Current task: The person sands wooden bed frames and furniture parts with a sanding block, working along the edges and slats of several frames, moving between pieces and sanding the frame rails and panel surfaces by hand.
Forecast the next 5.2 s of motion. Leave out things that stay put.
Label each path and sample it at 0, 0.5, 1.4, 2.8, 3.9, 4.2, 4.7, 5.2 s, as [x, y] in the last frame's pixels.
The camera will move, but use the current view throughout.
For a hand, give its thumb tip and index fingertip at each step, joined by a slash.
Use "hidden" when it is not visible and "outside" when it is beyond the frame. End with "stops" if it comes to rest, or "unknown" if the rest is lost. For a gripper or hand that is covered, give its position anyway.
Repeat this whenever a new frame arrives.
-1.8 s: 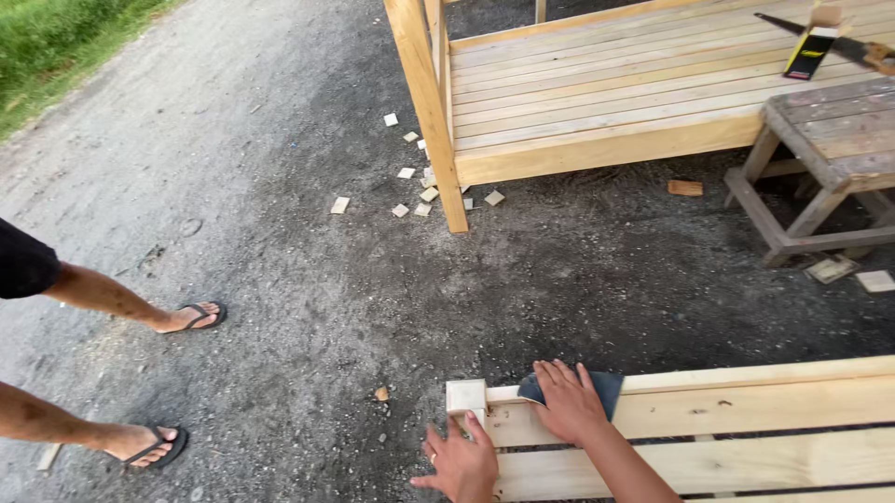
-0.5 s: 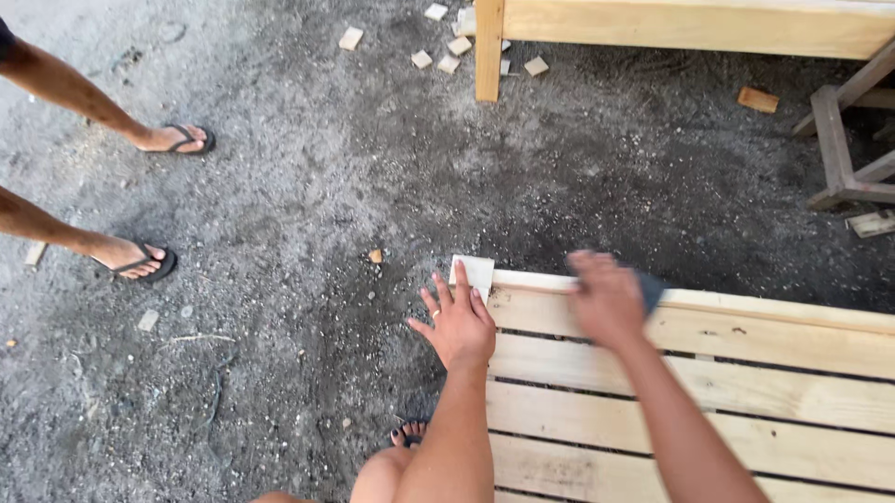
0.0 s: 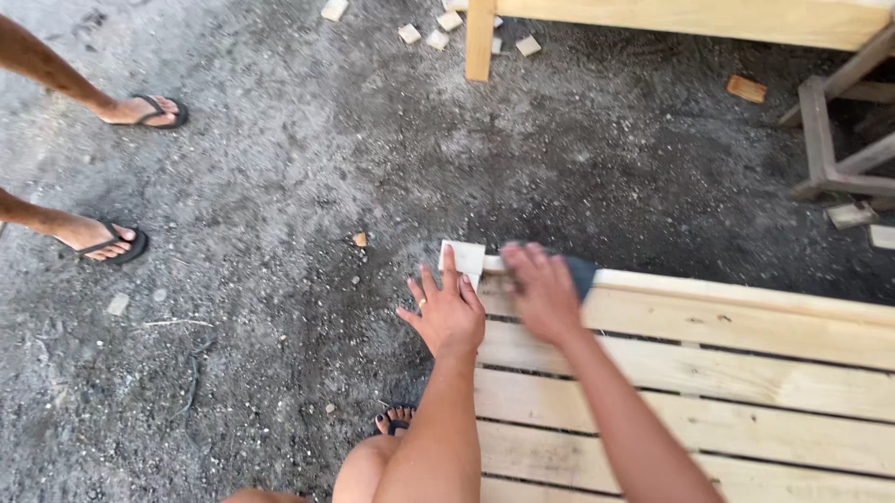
dark gray sandpaper sheet: [562, 277] [553, 256] [679, 239] [580, 234] [605, 217] [549, 207] [567, 204] [583, 191]
left hand: [464, 277]/[446, 245] [461, 254]/[443, 225] [461, 219]/[444, 191] [483, 192]/[483, 159] [538, 228]/[514, 195] [529, 221]/[507, 190] [515, 216]/[490, 186] [513, 208]/[488, 179]
right hand: [508, 285]/[509, 253] [497, 248]/[508, 221] [630, 215]/[651, 185] [573, 246]/[568, 225] [612, 214]/[588, 213] [574, 204]/[549, 197] [575, 201]/[555, 197] [574, 188]/[550, 188]

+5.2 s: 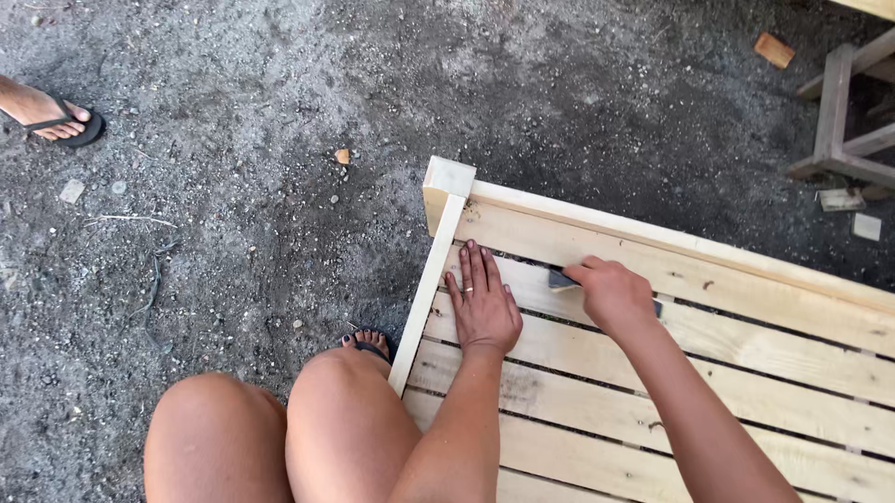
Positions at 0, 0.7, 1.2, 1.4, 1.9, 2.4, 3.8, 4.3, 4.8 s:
dark gray sandpaper sheet: [587, 288] [508, 266] [529, 276] [592, 292] [506, 197] [491, 202] [522, 219] [491, 161] [489, 162]
left hand: [504, 289]/[480, 250] [491, 289]/[468, 248] [501, 284]/[475, 248] [512, 289]/[494, 251] [440, 208]/[420, 195] [426, 222]/[403, 208] [426, 220]/[396, 201] [430, 214]/[402, 196] [429, 212]/[410, 200]
right hand: [577, 284]/[550, 272] [520, 276]/[502, 261] [525, 276]/[507, 259] [603, 303]/[571, 284] [461, 205]/[474, 159] [441, 211]/[449, 167] [488, 241]/[475, 202] [438, 154]/[442, 134] [445, 172]/[440, 142]

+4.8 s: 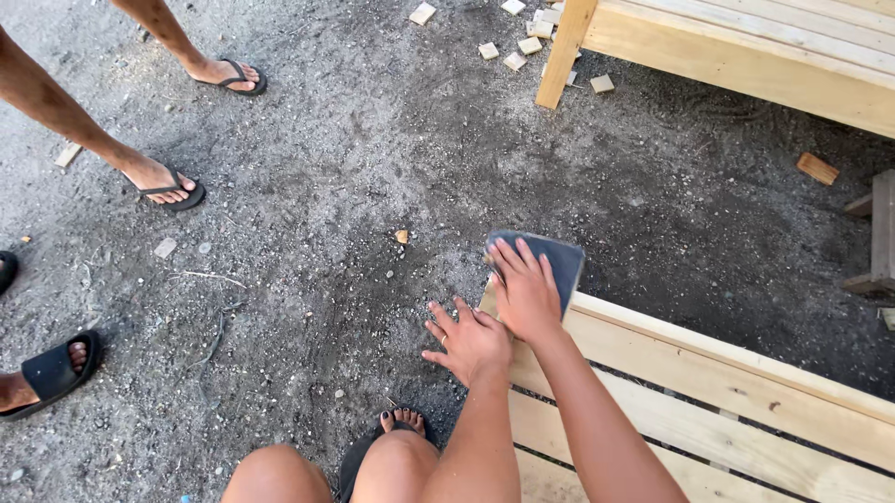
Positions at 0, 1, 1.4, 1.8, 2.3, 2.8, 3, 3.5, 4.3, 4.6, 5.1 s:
dark gray sandpaper sheet: [540, 272] [548, 421] [540, 389] [482, 352] [500, 349] [511, 362] [527, 326] [537, 294] [540, 302] [536, 299] [543, 320]
left hand: [477, 316]/[457, 300] [508, 359]/[492, 325] [521, 358]/[517, 337] [516, 381]/[499, 330] [523, 375]/[514, 328] [536, 395]/[534, 347] [553, 358]/[551, 313] [561, 321]/[560, 279] [568, 330]/[563, 291] [562, 326]/[556, 289] [569, 351]/[567, 315]
right hand: [496, 278]/[493, 248] [559, 388]/[549, 396] [602, 375]/[577, 361] [546, 370]/[566, 325] [552, 378]/[572, 341] [561, 387]/[579, 350] [563, 387]/[582, 351] [570, 383]/[589, 346] [575, 394]/[592, 358] stops

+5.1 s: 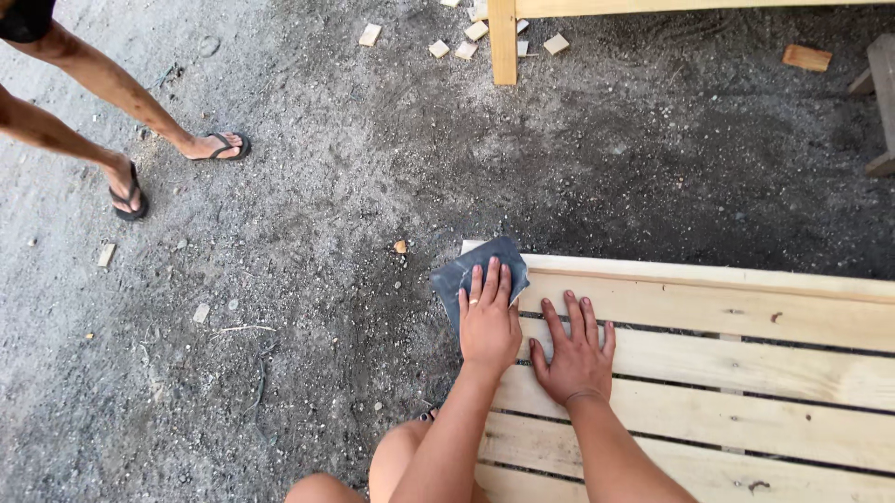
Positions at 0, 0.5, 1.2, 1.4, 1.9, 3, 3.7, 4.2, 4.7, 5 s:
dark gray sandpaper sheet: [478, 278] [471, 256] [450, 240] [464, 249] [457, 241] [496, 228] [439, 121] outside outside outside
left hand: [513, 303]/[503, 267] [474, 273]/[472, 259] [471, 238]/[476, 241] [465, 252]/[464, 264] [486, 244]/[486, 235] [512, 222]/[505, 239] [425, 58]/[422, 53] unknown
right hand: [534, 341]/[545, 300] [534, 345]/[544, 303] [537, 338]/[548, 296] [542, 335]/[553, 294] [542, 337]/[553, 296] [527, 317]/[537, 274] [510, 208]/[496, 227] unknown

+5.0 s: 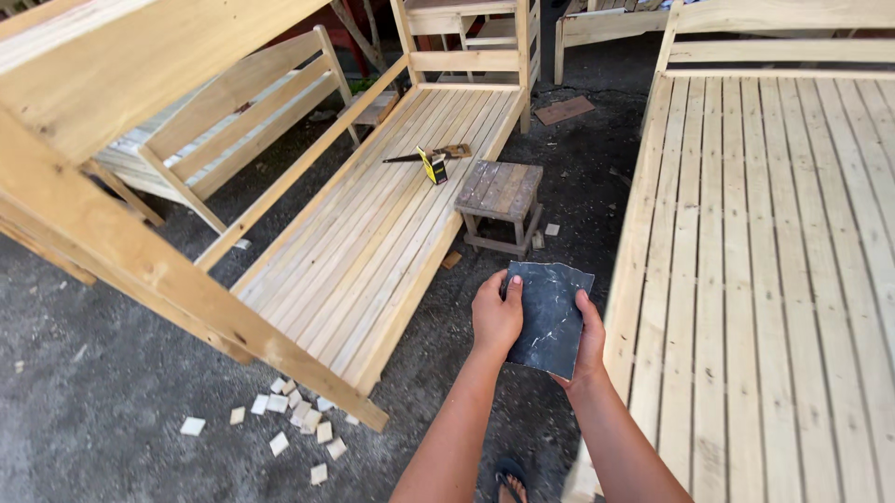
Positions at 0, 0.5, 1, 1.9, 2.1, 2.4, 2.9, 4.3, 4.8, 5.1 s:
dark gray sandpaper sheet: [545, 317] [516, 238] [548, 179] [651, 56] [648, 31] [673, 10] outside [755, 14] [818, 6] [869, 7]
left hand: [516, 279]/[509, 274] [502, 216]/[494, 209] [550, 173]/[553, 164] [642, 70]/[642, 68] [632, 55]/[633, 54] [646, 37]/[648, 37] outside [726, 14]/[730, 18] outside outside
right hand: [580, 291]/[547, 285] [548, 223]/[520, 212] [568, 165]/[546, 155] [678, 46]/[665, 42] [673, 18]/[660, 17] outside outside [754, 9]/[758, 19] [816, 3]/[811, 12] [865, 4]/[863, 11]

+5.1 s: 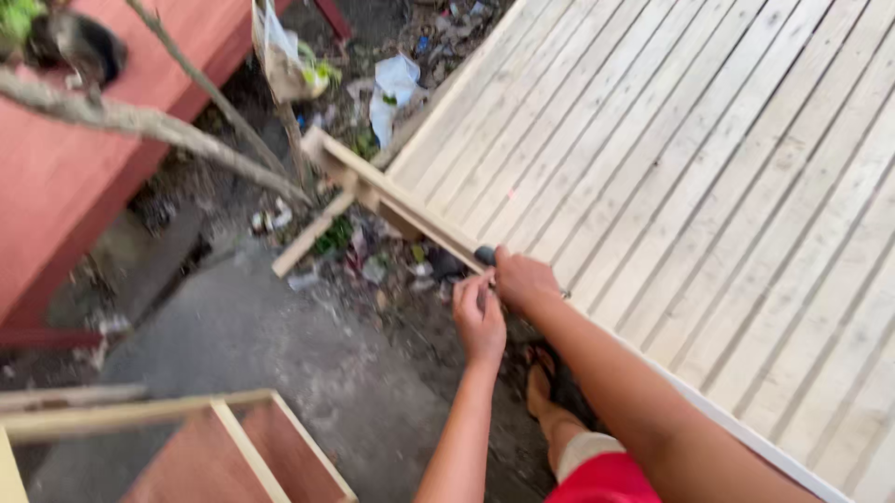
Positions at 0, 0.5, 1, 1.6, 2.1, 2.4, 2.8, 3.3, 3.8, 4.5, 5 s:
dark gray sandpaper sheet: [495, 260] [462, 253] [712, 466] [509, 315] [723, 484] [606, 371] [620, 368] [650, 408] [646, 428] [662, 400] [655, 389]
left hand: [490, 291]/[493, 274] [418, 209]/[418, 191] [488, 238]/[495, 228] [466, 217]/[480, 224] [541, 296]/[542, 280] [550, 292]/[548, 258] [579, 303]/[570, 276] [620, 331]/[613, 314] [617, 335]/[606, 325] [615, 324]/[608, 310] [608, 319]/[599, 305]
right hand: [492, 274]/[504, 263] [425, 248]/[435, 242] [684, 410]/[685, 420] [462, 311]/[500, 289] outside/[726, 447] [576, 387]/[601, 332] [586, 387]/[626, 334] [613, 427]/[655, 370] [616, 433]/[662, 382] [625, 415]/[651, 370] [613, 396]/[635, 350]

